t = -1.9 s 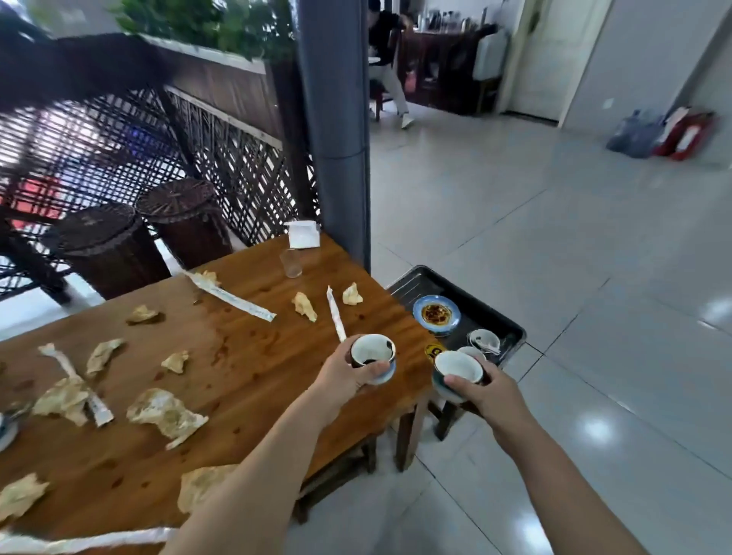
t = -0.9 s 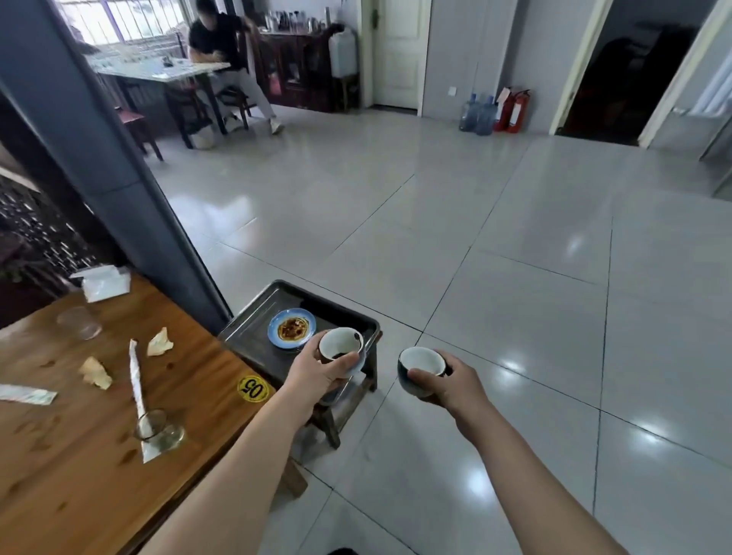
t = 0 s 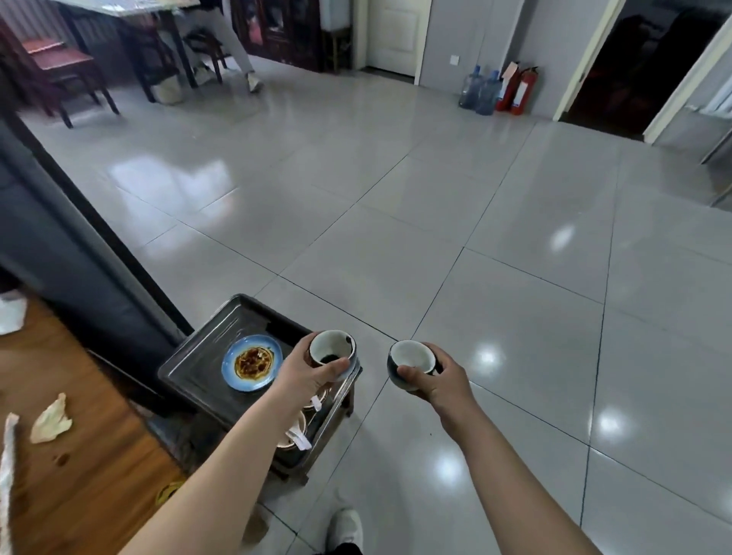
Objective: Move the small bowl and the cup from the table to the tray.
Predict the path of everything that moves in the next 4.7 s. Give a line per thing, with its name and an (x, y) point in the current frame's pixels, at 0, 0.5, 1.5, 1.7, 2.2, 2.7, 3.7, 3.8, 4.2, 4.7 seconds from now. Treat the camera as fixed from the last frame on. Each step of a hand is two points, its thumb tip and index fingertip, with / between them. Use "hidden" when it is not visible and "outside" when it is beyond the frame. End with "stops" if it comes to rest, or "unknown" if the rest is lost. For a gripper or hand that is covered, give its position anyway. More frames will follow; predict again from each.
small blue and white cup with dark sauce: (332, 351) (278, 315) (251, 335) (251, 346) (265, 378) (272, 384) (271, 383) (270, 383) (266, 383) (257, 394)
small blue and white cup: (411, 363) (349, 307) (295, 312) (292, 323) (297, 350) (299, 356) stops
left hand: (355, 363)/(335, 338) (299, 321)/(280, 308) (268, 333)/(244, 335) (268, 345)/(246, 344) (280, 373)/(253, 383) (285, 381)/(263, 389) (284, 379)/(262, 388) (283, 380)/(261, 389) (278, 378)/(256, 390) (270, 392)/(247, 397)
right hand: (395, 369)/(406, 349) (338, 319)/(346, 300) (293, 325)/(291, 308) (289, 335)/(289, 319) (293, 360)/(296, 345) (296, 368)/(298, 348) (300, 376)/(300, 353) (300, 375)/(300, 353) (295, 364)/(298, 343) (263, 387)/(265, 387)

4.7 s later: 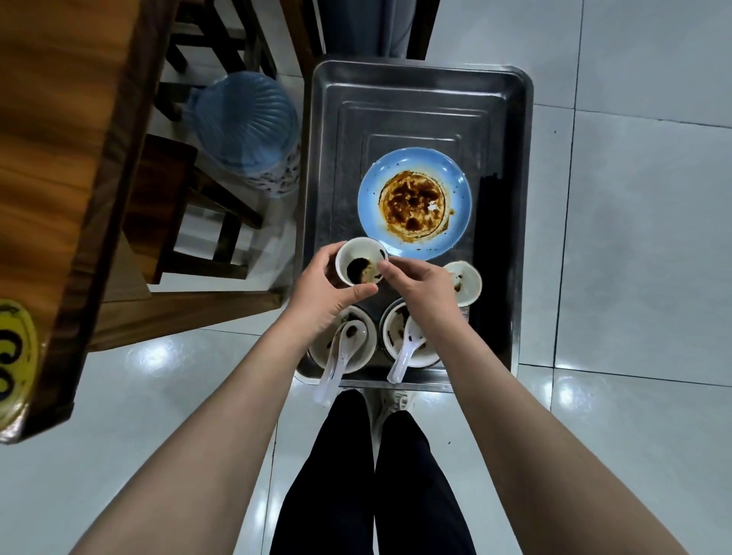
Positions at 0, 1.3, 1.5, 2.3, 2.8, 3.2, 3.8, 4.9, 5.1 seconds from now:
small blue and white cup with dark sauce: (361, 263) (367, 283) (367, 283) (365, 290) (365, 290) (365, 290) hidden hidden hidden
left hand: (377, 284)/(351, 245) (356, 285)/(348, 264) (354, 280)/(342, 263) (334, 270)/(318, 244) unknown
right hand: (378, 265)/(383, 260) (377, 280)/(387, 274) (375, 278)/(390, 270) (410, 254)/(444, 213) unknown

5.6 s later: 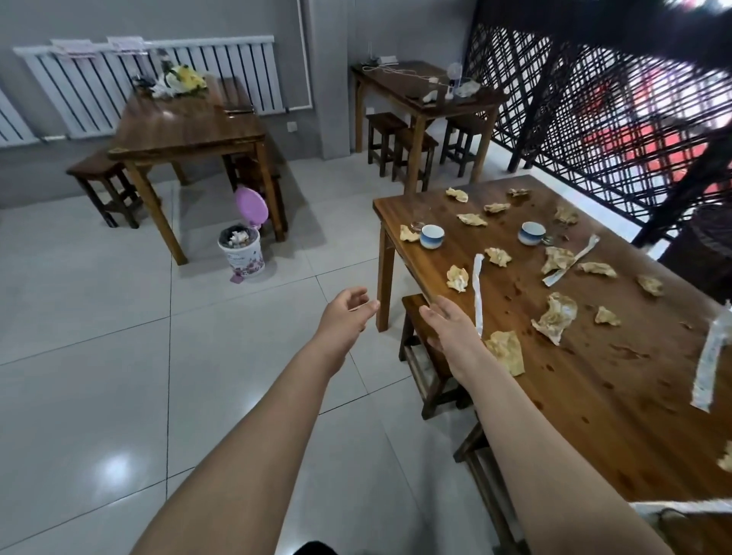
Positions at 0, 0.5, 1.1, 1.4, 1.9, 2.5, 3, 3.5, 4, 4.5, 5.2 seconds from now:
small blue and white cup with dark specks: (431, 237) (431, 237) (431, 237) (431, 237) (431, 237) (431, 237) (433, 236) (435, 236) (437, 233) (451, 217) (489, 202)
left hand: (376, 299)/(366, 287) (371, 239)/(370, 233) (386, 211)/(389, 210) (403, 206)/(404, 208) (419, 209)/(418, 216) (432, 219)/(430, 226) (432, 234)/(430, 238) (437, 235)/(436, 236) (439, 234)/(439, 233) (452, 218)/(452, 217) (488, 202)/(484, 202)
right hand: (420, 303)/(433, 295) (411, 250)/(424, 251) (411, 221)/(427, 230) (426, 219)/(440, 230) (441, 223)/(452, 233) (455, 235)/(464, 247) (464, 243)/(471, 255) (464, 245)/(472, 258) (464, 242)/(472, 255) (482, 232)/(493, 247) (522, 225)/(532, 237)

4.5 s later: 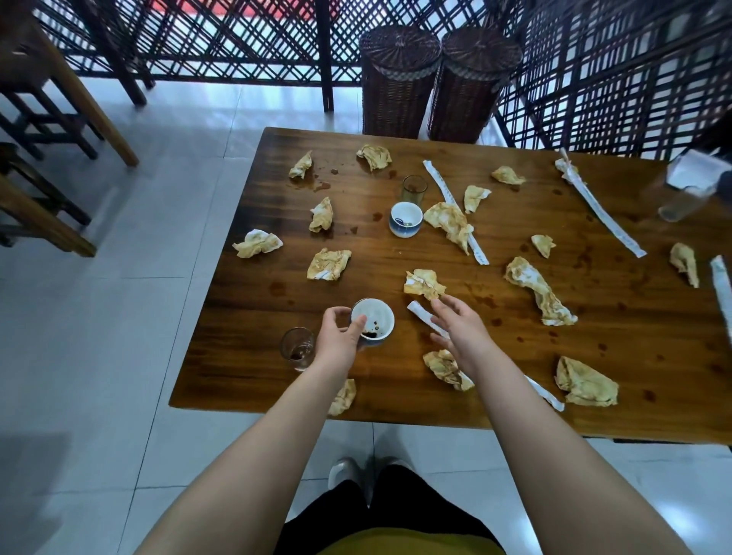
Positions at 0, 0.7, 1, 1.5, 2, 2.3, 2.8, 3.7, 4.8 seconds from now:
small blue and white cup with dark specks: (372, 322) (370, 246) (360, 234) (358, 233) (351, 233) (354, 229) (364, 252) (547, 390) outside
small blue and white cup with food scraps: (405, 219) (405, 219) (405, 219) (404, 219) (396, 223) (408, 234) (435, 278) (637, 497) outside
left hand: (362, 315)/(350, 309) (357, 242)/(346, 242) (347, 232)/(337, 235) (345, 229)/(337, 235) (339, 232)/(331, 236) (341, 227)/(333, 230) (349, 244)/(346, 243) (536, 364)/(528, 353) outside
right hand: (432, 300)/(441, 295) (428, 235)/(434, 233) (415, 221)/(425, 225) (403, 225)/(414, 225) (396, 227)/(409, 227) (409, 239)/(416, 235) (436, 284)/(444, 277) (649, 502)/(642, 481) outside

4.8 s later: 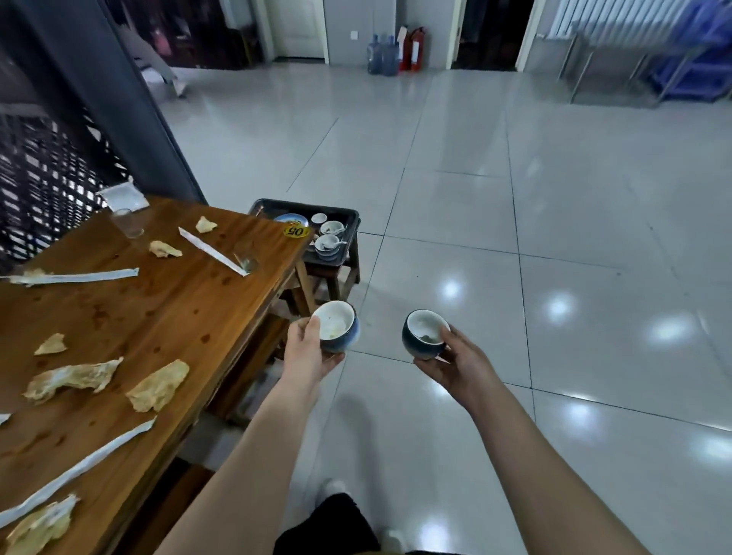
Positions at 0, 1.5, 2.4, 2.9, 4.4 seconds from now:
small blue and white cup with dark specks: (334, 325) (395, 173) (361, 154) (314, 151) (280, 204)
small blue and white cup with food scraps: (426, 333) (449, 167) (399, 143) (351, 136) (283, 184)
left hand: (315, 318)/(317, 318) (384, 169)/(385, 170) (351, 149)/(349, 154) (304, 149)/(304, 152) (276, 210)/(275, 211)
right hand: (436, 331)/(427, 326) (455, 171)/(450, 168) (403, 143)/(399, 144) (356, 135)/(352, 137) (284, 180)/(285, 185)

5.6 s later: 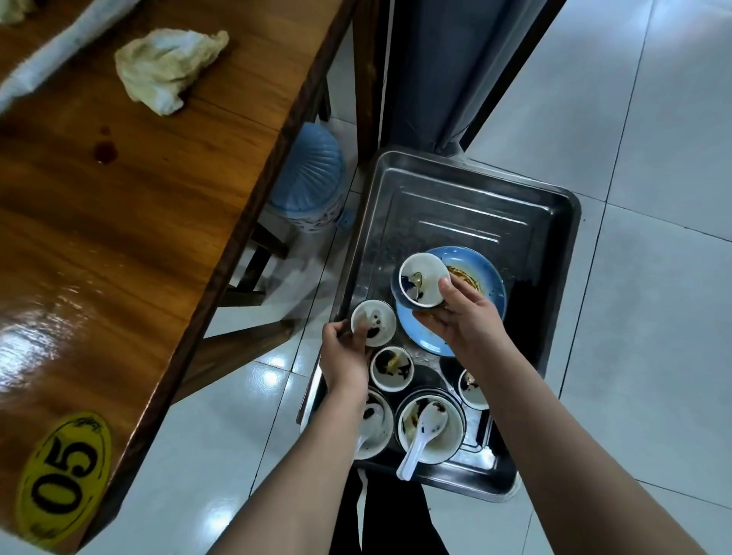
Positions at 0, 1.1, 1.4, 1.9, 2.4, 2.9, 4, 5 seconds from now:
small blue and white cup with food scraps: (423, 280) (390, 265) (381, 257) stops
left hand: (366, 313)/(356, 328) (356, 269)/(354, 278) (357, 254)/(362, 256) (355, 254)/(362, 254) (363, 260)/(358, 261) (362, 259)/(357, 265) (398, 368)/(375, 323) unknown
right hand: (437, 280)/(433, 271) (404, 261)/(402, 258) (394, 253)/(396, 250) (393, 252)/(398, 252) (388, 251)/(396, 258) (389, 256)/(403, 254) (478, 375)/(478, 334) unknown

